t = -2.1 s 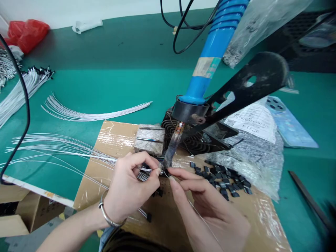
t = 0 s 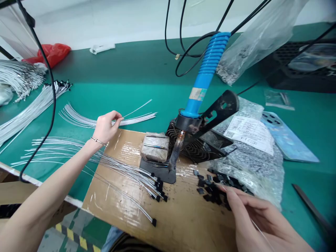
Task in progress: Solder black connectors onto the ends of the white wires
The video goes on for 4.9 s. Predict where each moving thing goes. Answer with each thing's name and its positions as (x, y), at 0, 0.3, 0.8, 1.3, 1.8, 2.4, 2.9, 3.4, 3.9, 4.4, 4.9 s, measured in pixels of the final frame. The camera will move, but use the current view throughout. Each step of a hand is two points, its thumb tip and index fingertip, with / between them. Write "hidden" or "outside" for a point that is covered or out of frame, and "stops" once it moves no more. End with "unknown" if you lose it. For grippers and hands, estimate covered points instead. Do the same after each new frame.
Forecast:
thin silver solder wire: (261, 235) (276, 242) (195, 237) (192, 231) (203, 212) (204, 226) (204, 224) (205, 224) (207, 221) (201, 219) (200, 220)
small bunch of white wires: (113, 122) (105, 121) (111, 176) (108, 174) (106, 173) (106, 170) (105, 170) (106, 170) (106, 170) (105, 172) (104, 174)
left hand: (121, 118)/(122, 121) (112, 120)/(112, 124) (124, 186)/(115, 187) (142, 200)/(147, 192) (163, 198)/(159, 203) (165, 193)/(160, 201) (164, 194)/(160, 202) (163, 197)/(160, 206) (165, 200)/(160, 209) (162, 193)/(161, 203) (165, 192)/(161, 201)
right hand: (224, 188)/(231, 197) (234, 189)/(243, 200) (186, 229)/(177, 235) (170, 208)/(174, 230) (207, 201)/(177, 197) (172, 196)/(165, 195) (170, 201)/(166, 203) (172, 200)/(168, 207) (172, 199)/(171, 213) (172, 195)/(168, 205) (173, 195)/(167, 201)

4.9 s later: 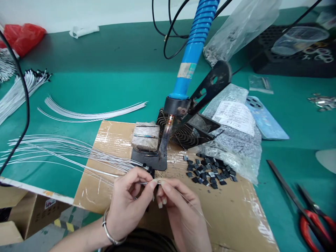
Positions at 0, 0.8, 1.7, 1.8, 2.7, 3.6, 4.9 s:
thin silver solder wire: (188, 202) (191, 204) (195, 199) (195, 199) (204, 201) (220, 222) (236, 233)
small black connector: hidden hidden hidden hidden hidden (188, 181) (179, 180)
left hand: (156, 180)/(153, 188) (158, 179)/(153, 188) (155, 184)/(152, 192) (155, 182)/(151, 191) (153, 177)/(153, 183) (150, 175)/(152, 181) (150, 175)/(152, 181)
right hand: (163, 182)/(158, 188) (161, 183)/(158, 187) (163, 185)/(162, 196) (163, 184)/(162, 195) (179, 180)/(175, 178) (190, 184)/(190, 183) (193, 183)/(193, 186)

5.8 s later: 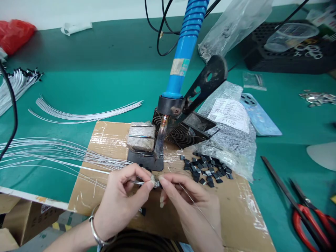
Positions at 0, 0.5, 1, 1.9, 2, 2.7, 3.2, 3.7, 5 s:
thin silver solder wire: (198, 209) (198, 210) (197, 210) (186, 200) (185, 200) (189, 198) stops
small bunch of white wires: (88, 169) (89, 168) (89, 167) (93, 158) (93, 156) stops
small black connector: (157, 179) (157, 179) (157, 179) (158, 165) (157, 165) stops
left hand: (151, 180)/(151, 188) (153, 181)/(152, 188) (153, 182)/(152, 189) (150, 164)/(150, 171) (150, 163)/(150, 169) stops
right hand: (159, 176)/(159, 181) (159, 177)/(158, 182) (159, 178)/(158, 184) (170, 177)/(171, 192) (168, 176)/(170, 192) (169, 173)/(174, 190) (169, 173)/(173, 190) (168, 173)/(172, 188) (168, 171)/(170, 188)

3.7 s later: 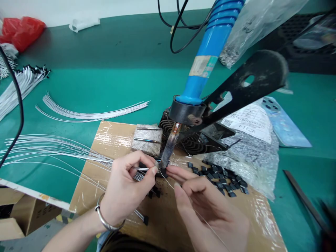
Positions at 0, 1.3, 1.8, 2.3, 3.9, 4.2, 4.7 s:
thin silver solder wire: (198, 214) (196, 213) (195, 214) (194, 214) (190, 219) stops
right hand: (174, 183)/(179, 201) (174, 181)/(177, 200) (174, 183)/(177, 201) (172, 182)/(176, 200) (169, 185)/(170, 198) (170, 186)/(172, 199) (168, 185)/(170, 196)

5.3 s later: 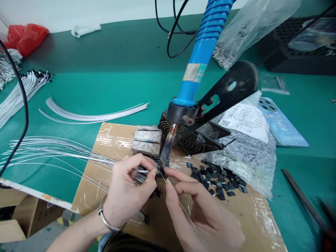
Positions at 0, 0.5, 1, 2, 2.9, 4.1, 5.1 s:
thin silver solder wire: (188, 216) (187, 215) (187, 215) (192, 211) (244, 209) (196, 231) (184, 217)
small bunch of white wires: hidden hidden hidden hidden (103, 118) (100, 176) (93, 166)
left hand: (152, 169)/(155, 176) (152, 170)/(154, 177) (152, 170)/(155, 177) (152, 171)/(154, 180) (119, 118)/(120, 118) (113, 180)/(107, 186) (153, 200)/(153, 208)
right hand: (167, 184)/(169, 196) (167, 183)/(169, 194) (166, 183)/(168, 193) (177, 182)/(180, 191) (256, 199)/(216, 190) (172, 212)/(164, 218) (158, 201)/(159, 217)

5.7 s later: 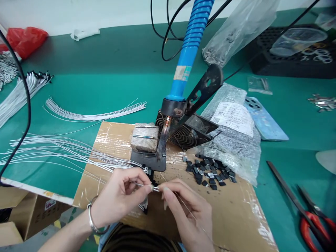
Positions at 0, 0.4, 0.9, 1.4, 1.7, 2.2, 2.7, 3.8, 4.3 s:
thin silver solder wire: (189, 211) (189, 210) (187, 207) (185, 200) (185, 200) (185, 204) (184, 202) (185, 207) (187, 209)
small bunch of white wires: (96, 163) (94, 165) (94, 166) (94, 167) (94, 167) (94, 169) stops
left hand: (153, 187)/(149, 194) (154, 183)/(149, 191) (152, 182)/(148, 191) (152, 187)/(148, 196) (153, 185)/(149, 194) (151, 182)/(149, 192) stops
right hand: (163, 186)/(156, 192) (161, 185)/(153, 184) (160, 185)/(153, 183) (160, 185)/(156, 194) (161, 185)/(156, 195) (161, 183)/(156, 193) (162, 182)/(156, 193) (160, 183)/(154, 182) (160, 186)/(156, 185)

